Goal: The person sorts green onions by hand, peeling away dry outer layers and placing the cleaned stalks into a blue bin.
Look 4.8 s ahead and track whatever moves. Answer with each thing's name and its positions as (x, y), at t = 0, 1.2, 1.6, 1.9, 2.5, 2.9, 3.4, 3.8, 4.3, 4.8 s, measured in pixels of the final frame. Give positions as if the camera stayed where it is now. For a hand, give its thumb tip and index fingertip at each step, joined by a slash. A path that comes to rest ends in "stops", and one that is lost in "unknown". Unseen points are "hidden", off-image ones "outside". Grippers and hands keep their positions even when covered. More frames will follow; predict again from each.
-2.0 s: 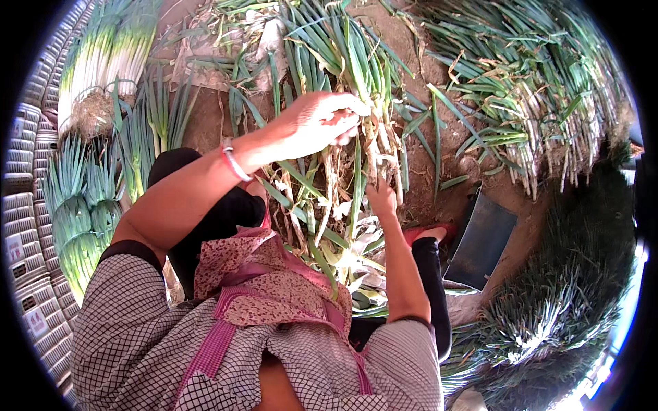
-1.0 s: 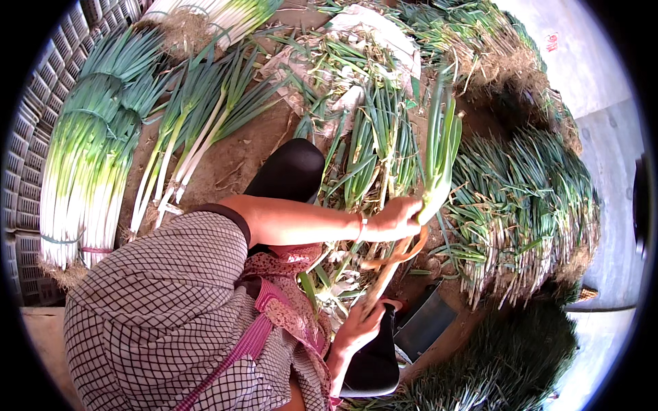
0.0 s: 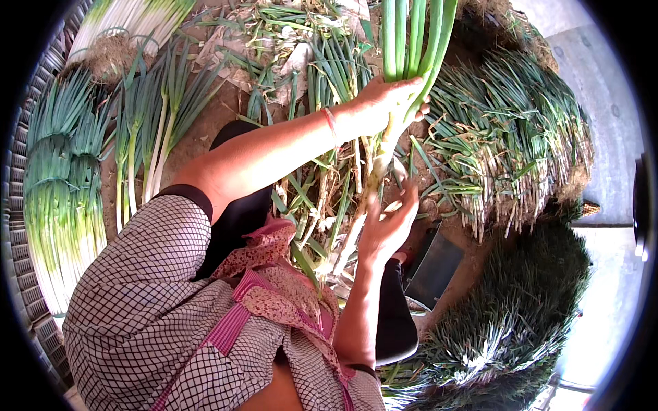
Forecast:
large green onion: (391, 139) (384, 123) (366, 94) (366, 95) (377, 119) (346, 97) (346, 98) (368, 103) (360, 101) (361, 107)
peeled onion skin: hidden hidden (386, 199) (414, 229) hidden hidden hidden hidden hidden hidden
left hand: (420, 80)/(429, 87) (410, 68)/(412, 71) (373, 22)/(383, 30) (364, 12)/(383, 25) (382, 25)/(413, 52) (369, 12)/(389, 16) outside/(356, 6) (373, 24)/(390, 47) (360, 10)/(362, 22) (357, 2)/(365, 17)
right hand: (372, 190)/(410, 183) (374, 136)/(393, 128) (409, 222)/(412, 223) (393, 219)/(411, 211) (385, 142)/(374, 139) (343, 189)/(343, 190) (369, 200)/(367, 193) (355, 216)/(335, 201) (350, 195)/(370, 194) (380, 204)/(370, 200)

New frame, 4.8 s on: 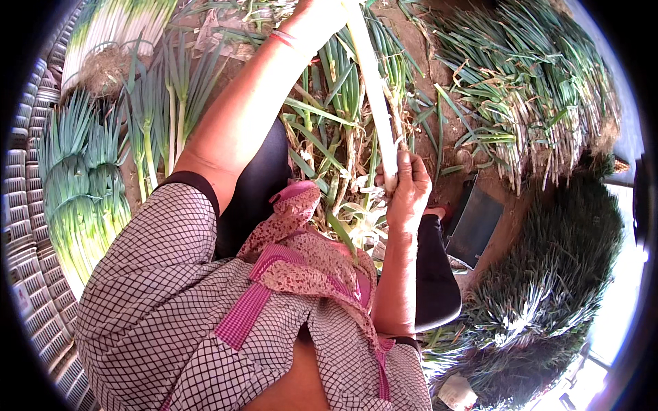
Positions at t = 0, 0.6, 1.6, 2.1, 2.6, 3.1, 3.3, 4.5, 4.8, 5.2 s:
large green onion: (365, 51) (355, 55) (135, 178) (155, 192) stops
knotted green tying strip: hidden hidden hidden hidden hidden (204, 315) (204, 315) (217, 277) (165, 350) (165, 351)
left hand: outside outside (127, 137)/(121, 129) (218, 224)/(217, 218) (251, 273)/(252, 271) (241, 313)/(238, 313) (221, 310)/(213, 325) (237, 267)/(232, 263) (209, 267)/(211, 261) (182, 293)/(183, 293)
right hand: (405, 155)/(394, 152) (453, 214)/(452, 207) (378, 220)/(382, 211) (311, 263)/(305, 267) (322, 238)/(320, 238) (336, 176)/(337, 171) (337, 142)/(339, 138) (201, 188)/(196, 186) (209, 275)/(197, 267) (236, 13)/(243, 22)

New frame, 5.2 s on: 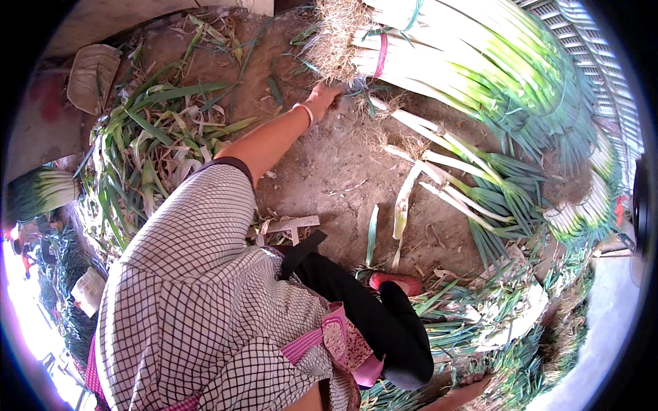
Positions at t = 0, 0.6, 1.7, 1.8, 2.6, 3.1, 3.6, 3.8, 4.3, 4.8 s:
knotted green tying strip: (402, 289) (397, 278) outside outside outside outside outside outside outside outside
left hand: (341, 88)/(340, 88) (415, 296)/(406, 293) outside outside outside outside outside outside outside outside
right hand: (493, 374)/(489, 368) (414, 274)/(423, 257) outside outside outside outside (250, 405)/(246, 402) (249, 388)/(247, 384) outside outside

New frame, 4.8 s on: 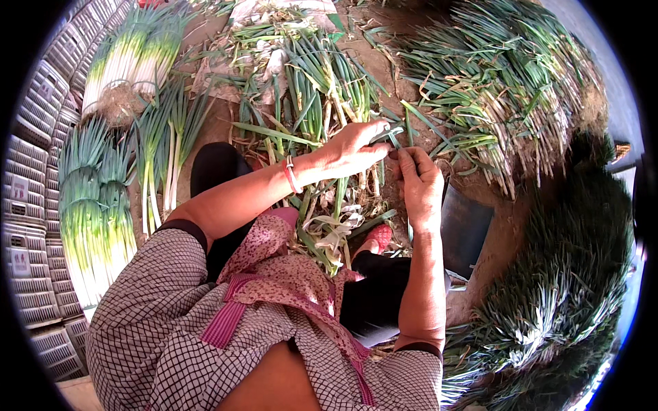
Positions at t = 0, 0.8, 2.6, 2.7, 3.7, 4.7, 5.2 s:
curved blue bin: (466, 232) (466, 232) (466, 232) (466, 232) (466, 232) (454, 258) hidden
knotted green tying strip: (391, 137) (391, 166) (320, 125) (307, 124) (453, 224) hidden hidden
left hand: (382, 150)/(388, 134) (388, 142)/(383, 177) (270, 382)/(283, 342) (257, 384)/(270, 346) (381, 125)/(376, 119) (301, 109)/(302, 106) (149, 272)/(148, 272)
right hand: (402, 154)/(395, 160) (407, 152)/(416, 142) outside outside (500, 295)/(497, 295) (459, 298)/(461, 299) (380, 221)/(385, 210)

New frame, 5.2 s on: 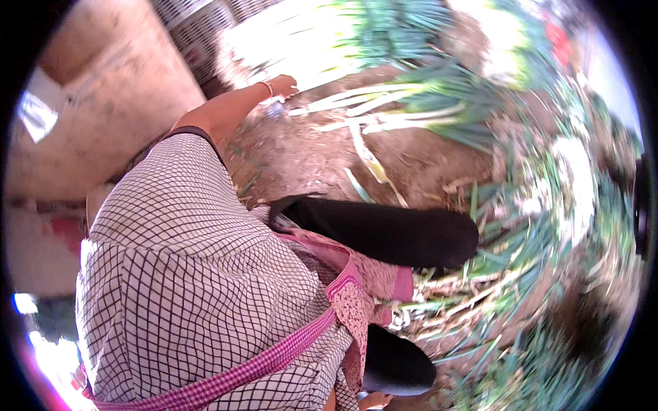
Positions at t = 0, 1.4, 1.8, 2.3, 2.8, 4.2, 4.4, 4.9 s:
long green tying strip: hidden hidden (255, 136) (255, 136) (284, 162) (474, 398) outside outside
left hand: (298, 97)/(296, 93) (233, 190)/(227, 188) (385, 222)/(381, 218) (304, 141)/(304, 141) (305, 165)/(307, 163) (536, 239)/(534, 232) (523, 326)/(524, 319) outside
right hand: (408, 361)/(416, 362) (518, 229)/(523, 228) (537, 210)/(541, 198) (546, 193)/(545, 192) (521, 205)/(517, 209) outside outside outside

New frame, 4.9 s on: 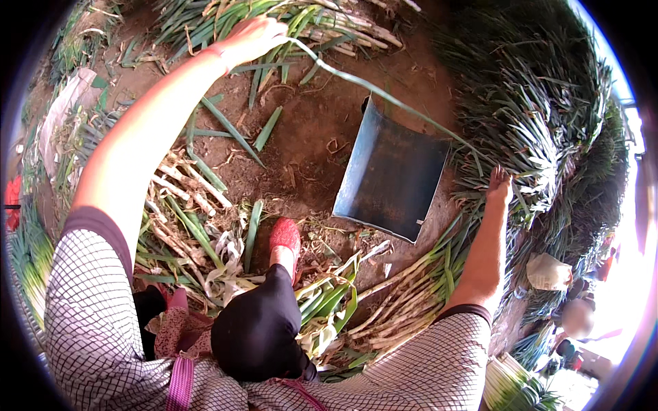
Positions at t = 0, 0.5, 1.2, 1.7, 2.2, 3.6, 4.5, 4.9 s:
curved blue bin: (392, 172) (387, 179) (377, 199) (345, 204) (345, 204) (345, 204) (345, 204) hidden
long green tying strip: (391, 99) (407, 139) (407, 139) hidden hidden hidden hidden hidden
green tying strip: hidden hidden hidden hidden hidden (87, 276) (60, 304) (76, 308)
left hand: (281, 42)/(274, 38) (164, 159)/(163, 152) (103, 309)/(104, 309) (107, 300)/(107, 302) (145, 335)/(145, 334) (89, 279)/(96, 278) (63, 318)/(72, 314) (79, 313)/(93, 315)
right hand: (507, 175)/(501, 170) (414, 225)/(425, 215) (451, 196)/(439, 198) (477, 171)/(488, 165) (316, 181)/(325, 171) (95, 273)/(84, 261) (58, 308)/(59, 286) (40, 269)/(45, 276)

